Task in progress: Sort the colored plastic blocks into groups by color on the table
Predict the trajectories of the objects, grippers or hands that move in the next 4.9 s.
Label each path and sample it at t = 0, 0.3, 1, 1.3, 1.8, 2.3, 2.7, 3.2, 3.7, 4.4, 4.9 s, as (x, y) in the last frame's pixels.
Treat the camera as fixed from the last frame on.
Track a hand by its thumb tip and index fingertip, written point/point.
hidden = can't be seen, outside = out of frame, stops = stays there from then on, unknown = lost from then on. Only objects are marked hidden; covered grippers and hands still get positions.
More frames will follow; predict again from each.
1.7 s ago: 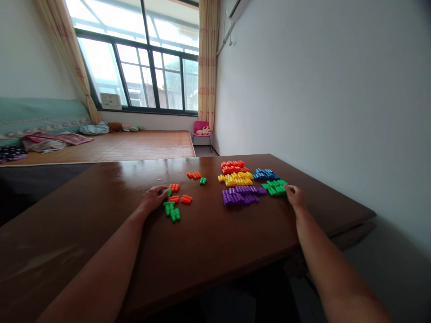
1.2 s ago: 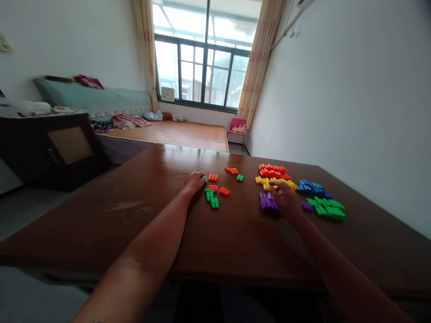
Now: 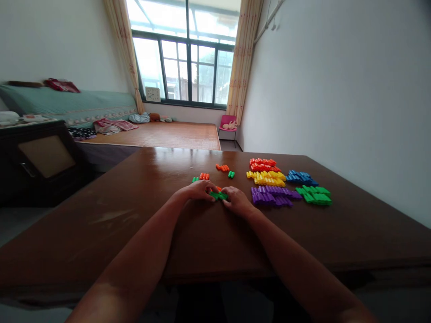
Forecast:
green plastic block: (222, 196) (251, 181) (331, 201) (331, 201) (331, 201) (331, 201) hidden hidden hidden hidden hidden
green plastic block: (214, 195) (213, 192) (218, 191) (217, 191) (213, 191) (281, 183) (310, 187) hidden hidden hidden hidden
narrow green plastic block: hidden hidden hidden hidden hidden (200, 182) (198, 183) (214, 189) (216, 193) (322, 190) hidden
green plastic block: (195, 179) (195, 179) (195, 179) (195, 179) (199, 182) (200, 181) (200, 180) (201, 179) (204, 180) (204, 177) (219, 185)
left hand: (214, 201)/(217, 194) (212, 196)/(217, 191) (219, 194)/(223, 190) (214, 187)/(216, 183) (206, 184)/(207, 182) (204, 184)/(205, 183) (203, 186)/(203, 183) (215, 192)/(215, 189) (201, 184)/(203, 179) (204, 181)/(202, 178) (216, 189)/(217, 184)
right hand: (224, 201)/(221, 195) (255, 187)/(252, 179) (350, 197)/(342, 196) (299, 182)/(294, 179) (213, 194)/(210, 190) (281, 187)/(276, 178) (318, 190)/(309, 182) (237, 191)/(229, 186) (218, 195)/(215, 194) (323, 190)/(326, 193) (232, 186)/(230, 181)

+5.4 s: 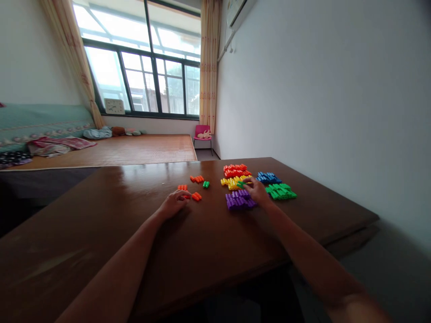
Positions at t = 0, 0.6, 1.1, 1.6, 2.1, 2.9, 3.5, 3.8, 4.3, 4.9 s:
green plastic block: (241, 185) (291, 192) hidden hidden hidden hidden hidden hidden hidden hidden
small green plastic block: (206, 184) (206, 184) (206, 186) (218, 183) (281, 186) hidden hidden hidden hidden hidden
orange plastic block: (197, 196) (197, 196) (197, 196) (197, 196) (197, 196) (194, 203) (201, 200) (231, 167) (231, 166) hidden
left hand: (190, 200)/(191, 197) (181, 198)/(184, 196) (191, 203)/(195, 204) (188, 201)/(193, 202) (184, 199)/(189, 198) (175, 198)/(180, 195) stops
right hand: (243, 185)/(243, 183) (295, 186)/(295, 189) (212, 189)/(203, 186) (218, 186)/(219, 182) (280, 184)/(285, 185) (192, 204)/(191, 200) (203, 207)/(200, 203) (231, 170)/(234, 170) (228, 166)/(229, 167) (200, 183)/(204, 182)

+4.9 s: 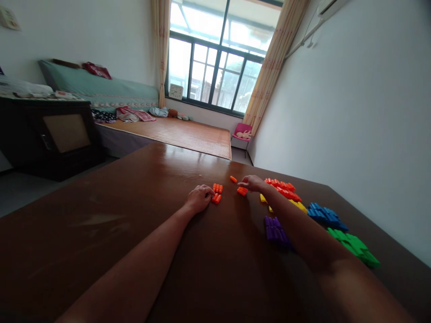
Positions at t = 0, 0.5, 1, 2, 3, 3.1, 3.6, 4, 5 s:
wide orange plastic block: (242, 190) (266, 178) hidden hidden hidden hidden hidden hidden hidden
narrow orange plastic block: (233, 179) (233, 179) (233, 179) (276, 181) hidden hidden hidden hidden hidden
wide orange plastic block: (218, 188) (218, 188) (218, 188) (218, 188) (292, 181) hidden hidden hidden hidden
orange plastic block: (216, 198) (216, 198) (216, 198) (216, 198) (216, 198) (216, 198) (216, 198) (218, 202) (278, 181)
right hand: (238, 187)/(241, 188) (263, 184)/(263, 181) unknown

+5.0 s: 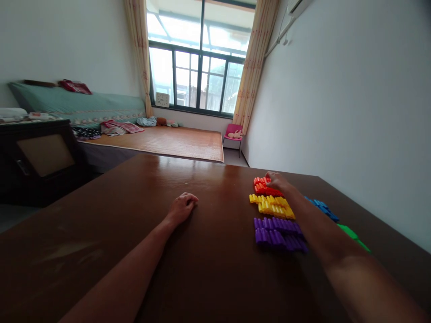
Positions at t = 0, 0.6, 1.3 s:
right hand: (268, 185)/(266, 178) (236, 236)/(228, 237) (377, 231)/(362, 231)

